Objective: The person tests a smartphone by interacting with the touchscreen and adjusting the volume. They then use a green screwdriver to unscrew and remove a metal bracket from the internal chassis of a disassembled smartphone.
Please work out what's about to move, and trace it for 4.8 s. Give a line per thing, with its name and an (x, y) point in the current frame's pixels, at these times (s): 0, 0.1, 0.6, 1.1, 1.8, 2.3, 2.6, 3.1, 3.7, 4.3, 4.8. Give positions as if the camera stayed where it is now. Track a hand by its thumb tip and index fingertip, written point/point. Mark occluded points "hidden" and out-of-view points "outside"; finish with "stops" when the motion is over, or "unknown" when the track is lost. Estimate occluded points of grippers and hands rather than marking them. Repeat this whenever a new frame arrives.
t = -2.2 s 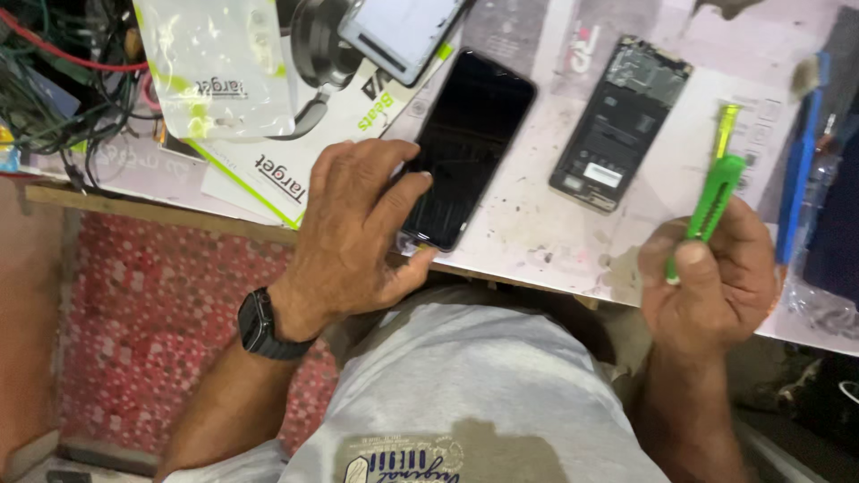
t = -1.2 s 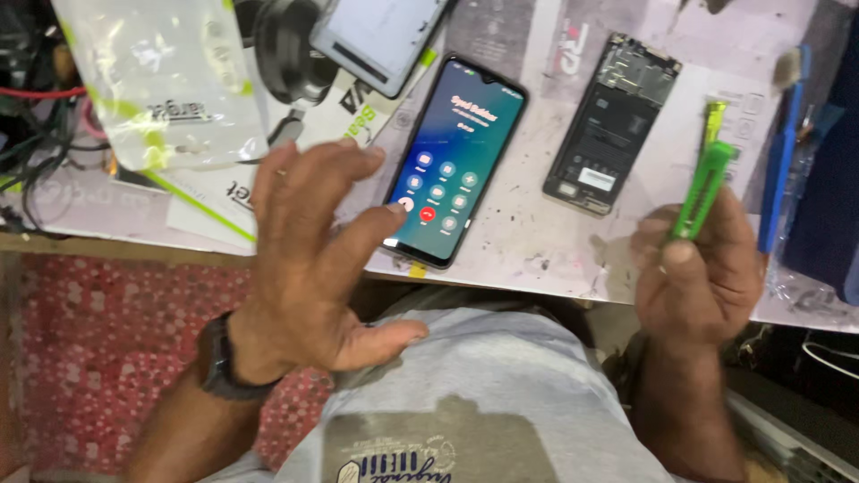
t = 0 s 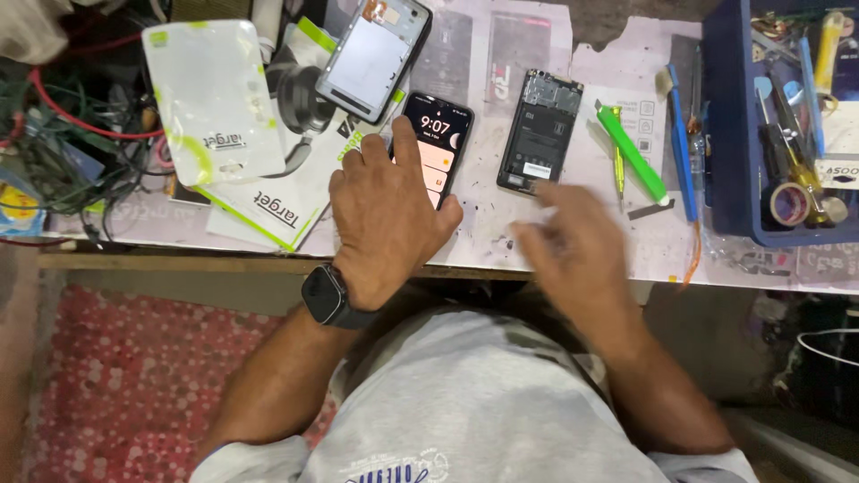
black touchscreen smartphone: (432, 158) (434, 158) (484, 141) (477, 80) (443, 87) (450, 91) (445, 88) (448, 90) (450, 92) (451, 98) (447, 99)
left hand: (452, 203)/(395, 119) (456, 200)/(394, 112) (468, 123)/(436, 57) outside/(490, 25) outside/(492, 21) outside/(494, 33) outside/(489, 18) outside/(489, 38) outside/(486, 33) outside/(487, 18) outside/(483, 24)
right hand: (517, 225)/(540, 184) (483, 245)/(500, 191) (551, 132)/(477, 124) (510, 108)/(466, 99) (448, 201)/(466, 115) (450, 193)/(475, 112) (453, 189)/(472, 110) (455, 189)/(472, 112) (475, 172)/(472, 123) (518, 114)/(449, 115) (491, 139)/(452, 117)

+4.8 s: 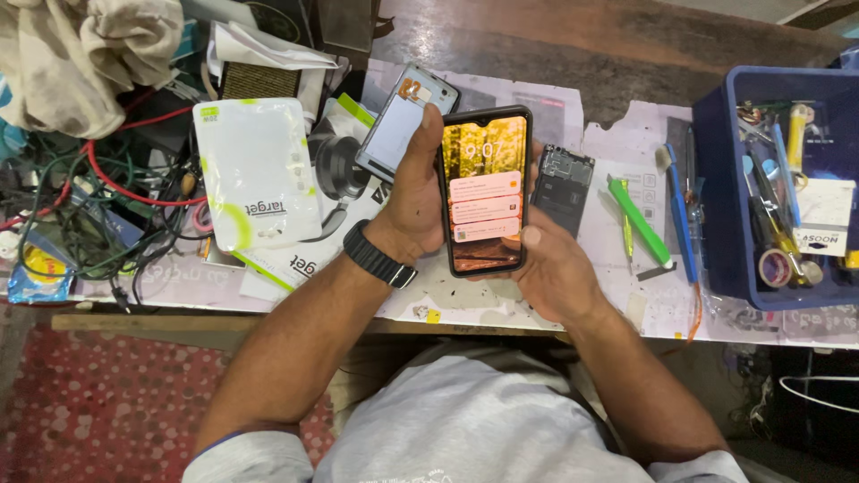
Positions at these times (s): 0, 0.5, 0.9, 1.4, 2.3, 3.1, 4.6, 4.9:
black touchscreen smartphone: (485, 190) (486, 195) (490, 205) (478, 227) (511, 223) (505, 198) stops
left hand: (420, 107)/(522, 132) (425, 113)/(523, 136) (431, 110)/(528, 138) (407, 120)/(516, 176) (471, 220)/(545, 143) (423, 130)/(540, 143) (439, 131)/(535, 147) (438, 128)/(536, 147)
right hand: (529, 228)/(485, 203) (506, 252)/(488, 210) (533, 245)/(475, 213) (544, 264)/(464, 232) (612, 242)/(482, 238) (598, 227)/(481, 204) (538, 228)/(509, 191) (538, 233)/(515, 198)

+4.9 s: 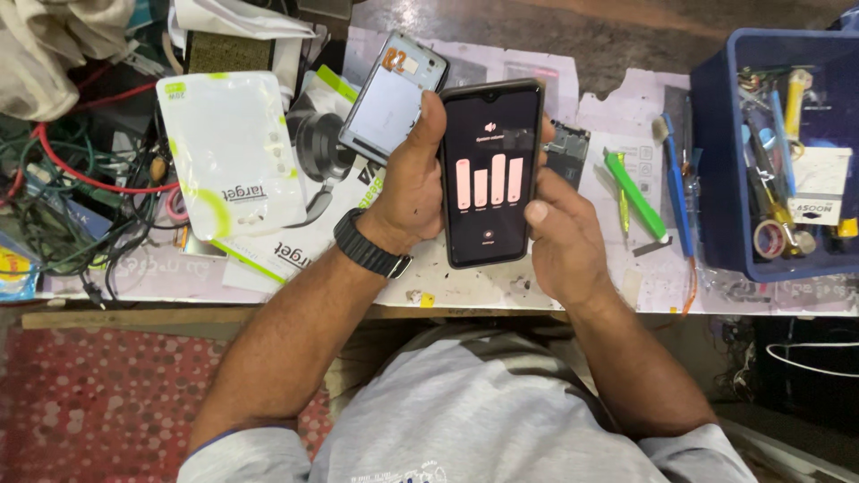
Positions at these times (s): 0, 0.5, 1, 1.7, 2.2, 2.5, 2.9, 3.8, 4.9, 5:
black touchscreen smartphone: (491, 173) (491, 175) (495, 176) (499, 173) (494, 176) (488, 178) (482, 171) (482, 153) (451, 218) (452, 225)
wooden drawer: (369, 314) (369, 314) (369, 314) (369, 314) (369, 314) (369, 314) (369, 314) (369, 314) (284, 314) (274, 306)
left hand: (423, 96)/(529, 116) (427, 95)/(530, 107) (435, 94)/(528, 113) (443, 88)/(530, 118) (435, 92)/(528, 115) (428, 93)/(529, 109) (413, 86)/(520, 109) (375, 90)/(525, 81) (302, 332)/(294, 335) (303, 321)/(303, 325)
right hand: (532, 209)/(507, 173) (487, 180)/(594, 70) (577, 152)/(605, 73) (541, 138)/(557, 85) (583, 156)/(556, 111) (499, 193)/(584, 75) (533, 203)/(634, 90) (468, 236)/(553, 170) (470, 287)/(545, 217) (468, 301)/(534, 206)

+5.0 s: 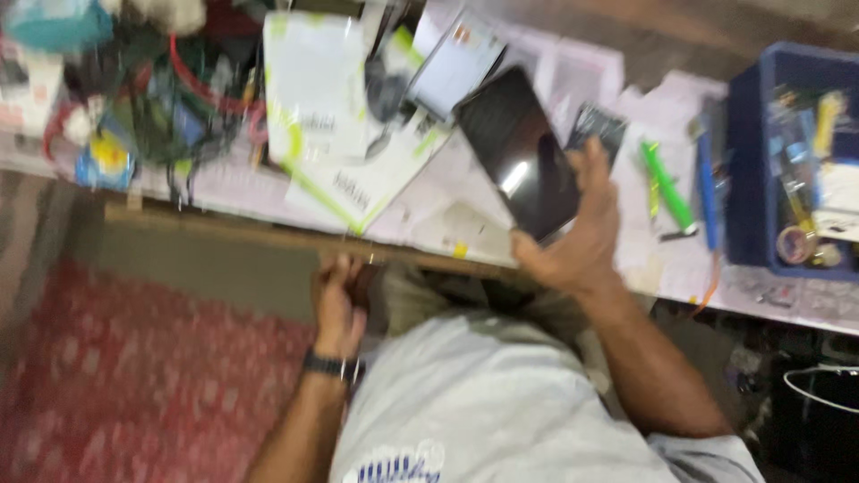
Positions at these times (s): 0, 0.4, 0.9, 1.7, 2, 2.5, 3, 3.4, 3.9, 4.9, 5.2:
black touchscreen smartphone: (521, 154) (476, 288) (331, 277) hidden hidden hidden hidden hidden hidden hidden hidden
green utility knife: (667, 188) (667, 188) (667, 188) (667, 188) (661, 197) (677, 197) (666, 246) (663, 221) (663, 234) (678, 248) (680, 247)
disassembled phone with exposed battery: (596, 140) (596, 140) (596, 140) (596, 140) (596, 140) (604, 163) (610, 159) (606, 158) (609, 152) stops
wooden drawer: (315, 241) (263, 241) (265, 299) (368, 265) hidden hidden hidden hidden hidden hidden hidden
yellow-green screwdriver: (652, 192) (652, 192) (652, 192) (652, 192) (652, 192) (652, 192) (652, 192) (661, 160) (717, 107) stops
left hand: (344, 254)/(343, 258) (322, 275)/(333, 279) (337, 327)/(329, 340) (369, 246)/(374, 242) (398, 322)/(375, 305) (601, 164)/(627, 138) (578, 191)/(610, 147) (580, 186)/(610, 153) (576, 182)/(602, 148) (574, 184)/(593, 152) (572, 185)/(591, 153)
right hand: (519, 231)/(601, 138) (525, 349)/(510, 240) (376, 315)/(354, 255) (587, 274)/(582, 248) (695, 203)/(707, 186) (687, 183)/(701, 180) (683, 216)/(678, 196) (673, 191)/(684, 178) (693, 218)/(677, 188) (691, 210)/(687, 197) (690, 208)/(684, 194)

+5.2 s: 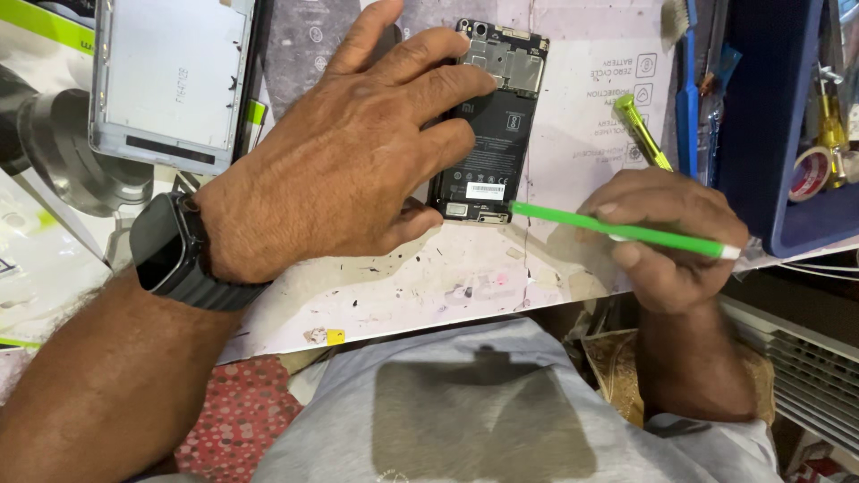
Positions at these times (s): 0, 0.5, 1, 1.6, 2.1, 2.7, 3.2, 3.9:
green utility knife: (620, 229) (614, 226) (613, 180) (609, 171) (608, 184) (600, 183) (616, 189) (648, 225)
small black speaker bracket: (475, 212) (475, 212) (475, 212) (495, 211) (486, 208) (482, 213) (485, 211) (460, 230)
left hand: (424, 223)/(442, 161) (422, 224)/(445, 160) (430, 219)/(450, 157) (475, 214)/(477, 205) (456, 201)/(449, 195) (458, 206)/(459, 196) (459, 202)/(466, 205) (447, 263)/(427, 258)
right hand: (617, 238)/(609, 206) (609, 233)/(601, 205) (625, 185)/(601, 173) (626, 177)/(600, 169) (617, 191)/(598, 171) (609, 184)/(588, 173) (628, 193)/(608, 169) (638, 221)/(643, 196)

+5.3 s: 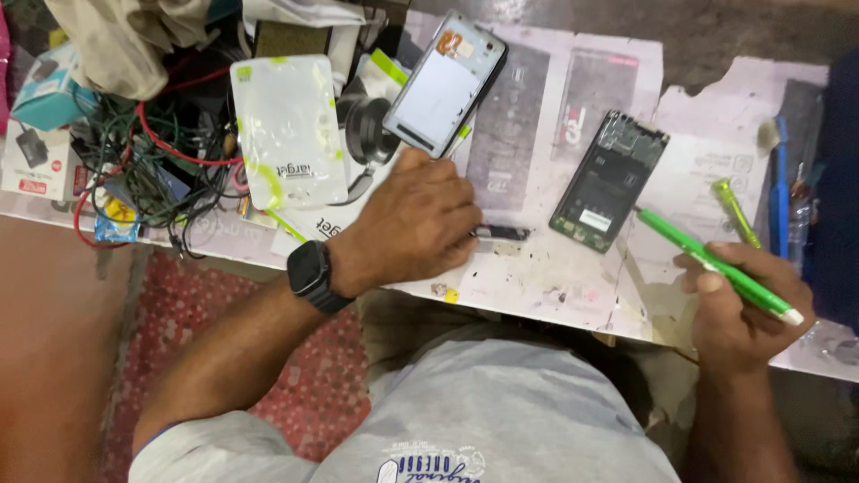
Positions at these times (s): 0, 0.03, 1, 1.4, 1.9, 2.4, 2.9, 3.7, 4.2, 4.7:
green utility knife: (717, 264) (717, 266) (745, 267) (750, 291) (730, 283) (745, 267) (741, 258) (750, 269) (708, 302) (663, 322)
disassembled phone with exposed battery: (609, 181) (609, 181) (609, 181) (611, 185) (614, 184) (615, 184) (606, 197) (604, 211) (608, 206) (608, 205)
small black speaker bracket: (501, 232) (495, 220) (420, 102) stops
left hand: (473, 242)/(467, 226) (467, 230)/(460, 213) (527, 213)/(593, 165) (536, 183)/(582, 165) (563, 214)/(592, 175) (575, 225)/(600, 167) (572, 237)/(582, 192) (572, 229)/(586, 203) (560, 249)/(584, 192) (553, 253)/(594, 183)
right hand: (710, 265)/(716, 254) (709, 266)/(715, 254) (757, 285)/(761, 260) (751, 293)/(763, 276) (723, 280)/(735, 269) (752, 280)/(759, 253) (735, 261)/(752, 240) (751, 273)/(760, 251) (697, 309)/(699, 291) (644, 325)/(653, 310)

